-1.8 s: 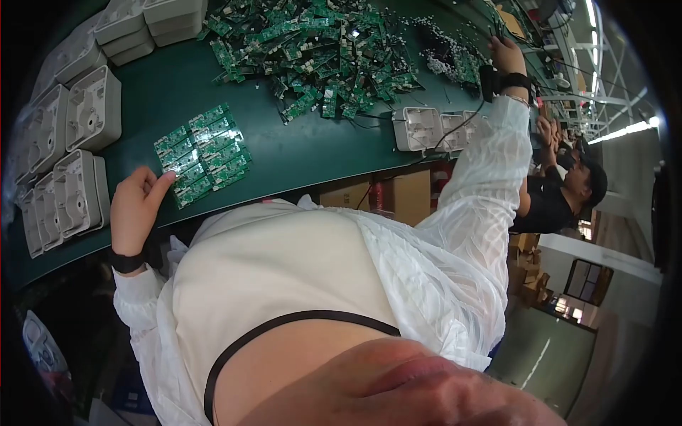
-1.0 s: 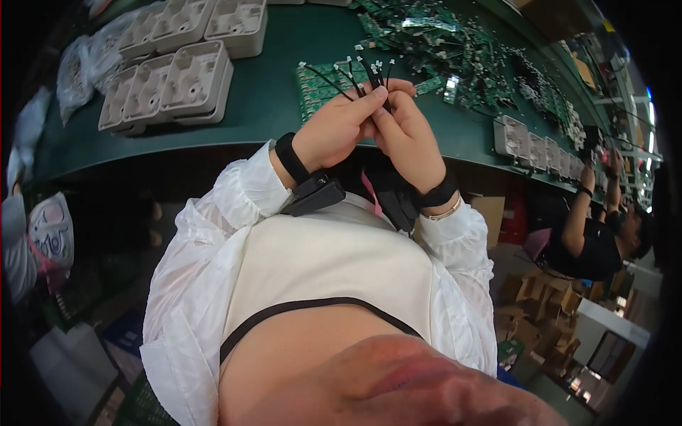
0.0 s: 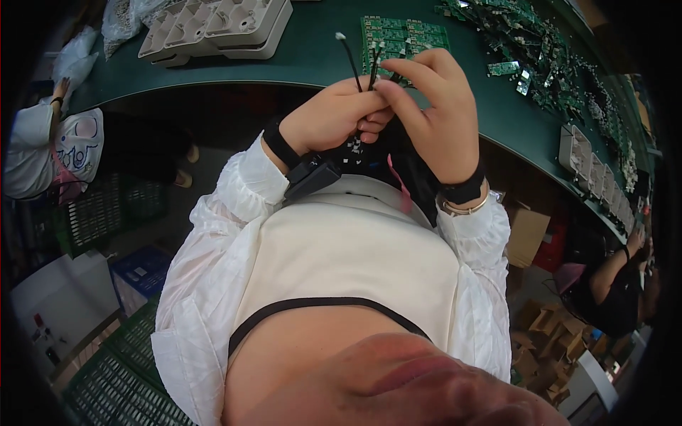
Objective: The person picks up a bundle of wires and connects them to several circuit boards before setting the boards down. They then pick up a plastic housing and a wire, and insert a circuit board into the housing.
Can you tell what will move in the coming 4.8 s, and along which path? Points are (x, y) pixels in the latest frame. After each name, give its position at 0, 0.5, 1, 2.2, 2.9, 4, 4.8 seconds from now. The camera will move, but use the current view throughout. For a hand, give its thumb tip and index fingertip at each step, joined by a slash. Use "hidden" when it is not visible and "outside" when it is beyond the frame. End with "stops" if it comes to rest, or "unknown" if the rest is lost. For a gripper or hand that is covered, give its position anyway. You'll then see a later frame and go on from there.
bundle of black wires with white connectors: (362, 98) (358, 87) (371, 95) (381, 97) (395, 104) (423, 138) (422, 135)
green circuit board panel: (403, 45) (403, 45) (403, 45) (472, 94) (470, 97) (464, 96) (463, 93)
black wire with white connectors: hidden (381, 91) (392, 104) (525, 138) (521, 157) (526, 95) (504, 70)
left hand: (389, 96)/(389, 106) (376, 80)/(385, 85) (387, 91)/(392, 96) (385, 98)/(400, 80) (381, 103)/(414, 86) (411, 122)/(446, 116) (405, 120)/(436, 109)
right hand: (394, 80)/(391, 67) (403, 104)/(403, 85) (410, 113)/(403, 99) (513, 138)/(513, 133) (501, 144)/(502, 142) (497, 81)/(498, 77) (489, 72)/(492, 69)

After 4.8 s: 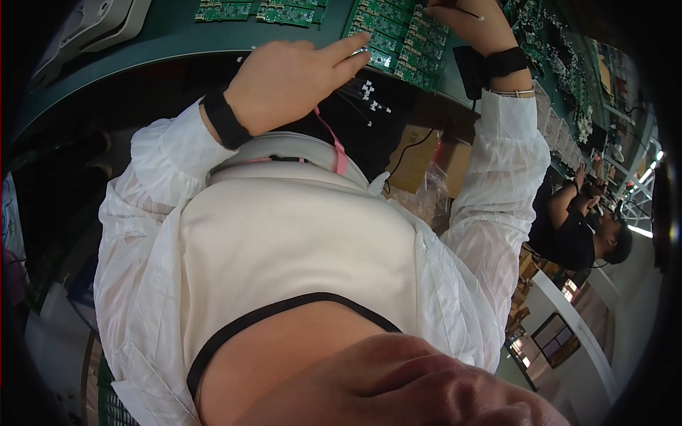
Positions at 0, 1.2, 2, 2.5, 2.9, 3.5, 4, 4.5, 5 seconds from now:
bundle of black wires with white connectors: (339, 88) (313, 76) (325, 64) (306, 54) (307, 58) (293, 42) (300, 51) (298, 47) (315, 44)
green circuit board panel: (397, 36) (385, 42) (380, 44) stops
black wire with white connectors: (456, 9) hidden outside outside outside outside outside hidden hidden
black wire with white connectors: hidden hidden hidden (348, 46) (363, 40) (391, 38) (438, 98) (441, 47) (445, 25)
left hand: (316, 71)/(358, 55) (298, 70)/(337, 50) (349, 66)/(375, 92) (327, 53)/(350, 75) (329, 59)/(340, 80) (321, 43)/(330, 58) (339, 61)/(349, 66) (320, 4)/(365, 19) (334, 10)/(368, 22)
right hand: (436, 10)/(441, 7) (438, 6)/outside (380, 47)/(382, 26) (368, 53)/(375, 33) (373, 45)/(370, 26) (438, 40)/(430, 24) (384, 69)/(382, 55) (411, 24)/(413, 21) (414, 23)/(420, 21)

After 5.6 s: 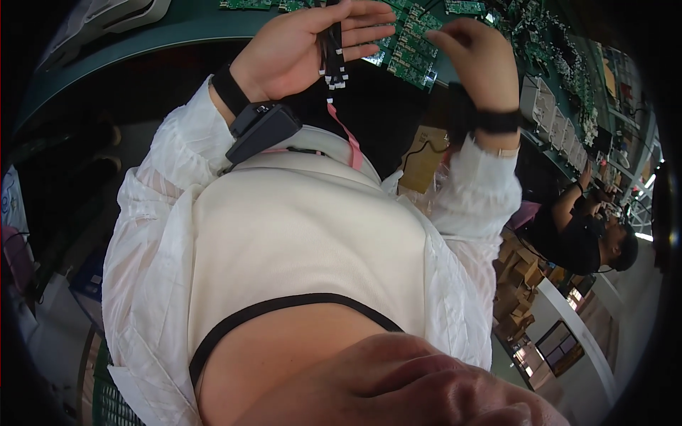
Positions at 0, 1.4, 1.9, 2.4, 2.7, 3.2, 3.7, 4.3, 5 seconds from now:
bundle of black wires with white connectors: (330, 40) (353, 43) (353, 38) (353, 39) (351, 37) (362, 40) (374, 46) (353, 29) (339, 30)
black wire with white connectors: hidden (469, 64) (451, 54) (447, 15) (448, 19) (444, 12) stops
black wire with white connectors: hidden hidden hidden hidden hidden hidden (407, 90) (418, 83) (454, 55)
left hand: (349, 2)/(385, 15) outside/(402, 21) (364, 3)/(397, 19) (365, 3)/(396, 19) outside/(394, 14) (388, 10)/(414, 28) (402, 61)/(395, 72) (381, 42)/(372, 58) outside/(383, 16)
right hand: (443, 44)/(444, 35) (432, 43)/(435, 36) (428, 37)/(428, 32) (426, 32)/(429, 27) (445, 39)/(449, 37) (377, 74)/(379, 65) (404, 123)/(398, 119) (424, 130)/(428, 123) (420, 54)/(423, 50)

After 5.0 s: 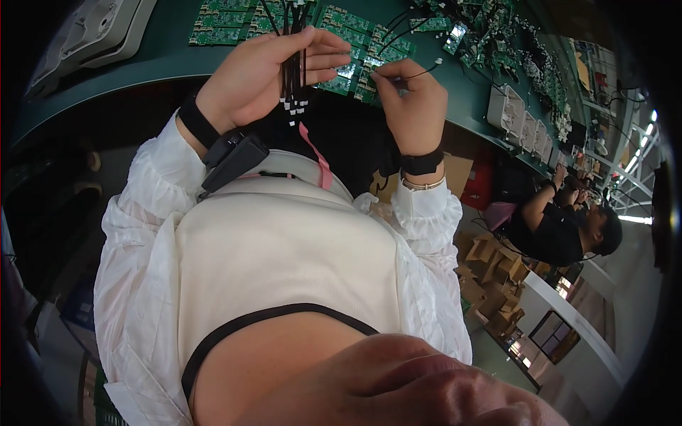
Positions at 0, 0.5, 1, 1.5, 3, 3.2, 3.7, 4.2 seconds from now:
bundle of black wires with white connectors: (293, 62) (296, 59) (291, 63) (297, 57) (325, 116) stops
black wire with white connectors: (413, 75) (396, 38) (377, 41) (387, 25) hidden hidden hidden hidden
black wire with white connectors: hidden hidden hidden hidden (422, 97) (422, 97) (425, 92) (414, 50)
left hand: (306, 28)/(338, 42) (306, 26)/(340, 39) (297, 24)/(335, 36) (297, 16)/(343, 28) (308, 107)/(344, 86) (305, 106)/(341, 86) (308, 105)/(340, 87) (306, 101)/(338, 85)
right hand: (378, 77)/(382, 72) (381, 72)/(382, 67) (377, 70)/(378, 62) (370, 76)/(380, 61) (398, 71)/(395, 63) (401, 74)/(394, 65) (400, 73)/(395, 64) (391, 63)/(392, 57)

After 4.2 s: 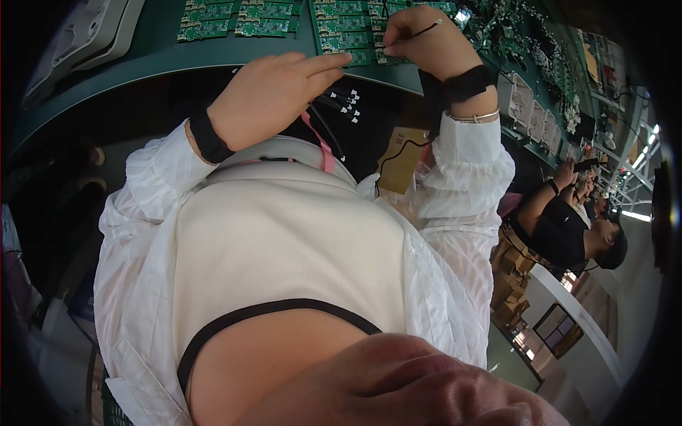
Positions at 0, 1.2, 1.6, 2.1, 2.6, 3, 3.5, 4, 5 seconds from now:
bundle of black wires with white connectors: (322, 100) (284, 38) (277, 13) (280, 55) (303, 52) (311, 50) (311, 36) (318, 20) (294, 54)
black wire with white connectors: (413, 34) (410, 19) hidden hidden hidden hidden hidden hidden hidden
black wire with white connectors: hidden (309, 52) (361, 11) outside outside outside hidden hidden hidden
black wire with white connectors: hidden hidden hidden hidden hidden hidden hidden (354, 44) (395, 2)
left hand: (300, 89)/(333, 73) outside/(352, 2) (298, 21)/(328, 22) (299, 12)/(343, 26) (311, 13)/(352, 20) (319, 14)/(359, 21) outside/(359, 3) (337, 30)/(349, 29) (321, 34)/(345, 43)
right hand: (390, 48)/(391, 42) (318, 87)/(315, 71) (365, 16)/(368, 4) outside outside outside (355, 57)/(358, 43) (373, 60)/(370, 46) outside

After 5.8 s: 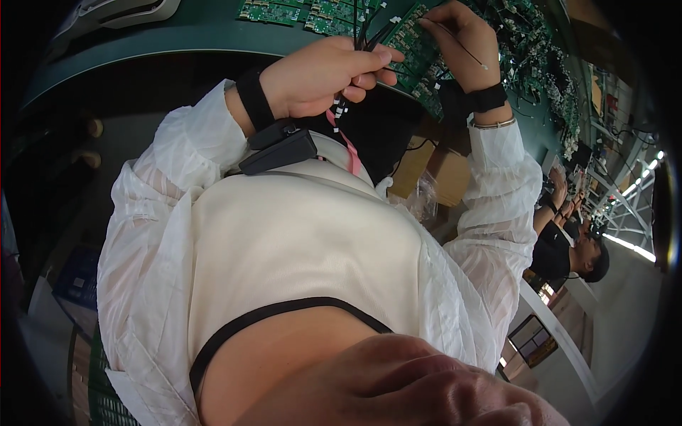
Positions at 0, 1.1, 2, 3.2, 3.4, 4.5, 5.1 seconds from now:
bundle of black wires with white connectors: (354, 59) (354, 67) (348, 59) (334, 77) (338, 74) (389, 62) (341, 73)
black wire with white connectors: (460, 45) (449, 24) hidden hidden hidden hidden hidden
black wire with white connectors: hidden hidden (459, 46) (433, 21) hidden hidden hidden
black wire with white connectors: hidden hidden hidden hidden hidden (436, 69) (448, 83)
left hand: (388, 55)/(401, 65) (389, 60)/(401, 67) (377, 31)/(408, 41) (361, 46)/(392, 65) (365, 40)/(396, 59) (417, 74)/(434, 75) (378, 40)/(402, 65)
right hand: (427, 23)/(437, 24) (443, 29)/(453, 26) (444, 46)/(446, 48) (413, 33)/(421, 32) (422, 35)/(429, 33) (465, 76)/(471, 69) (422, 53)/(429, 52)

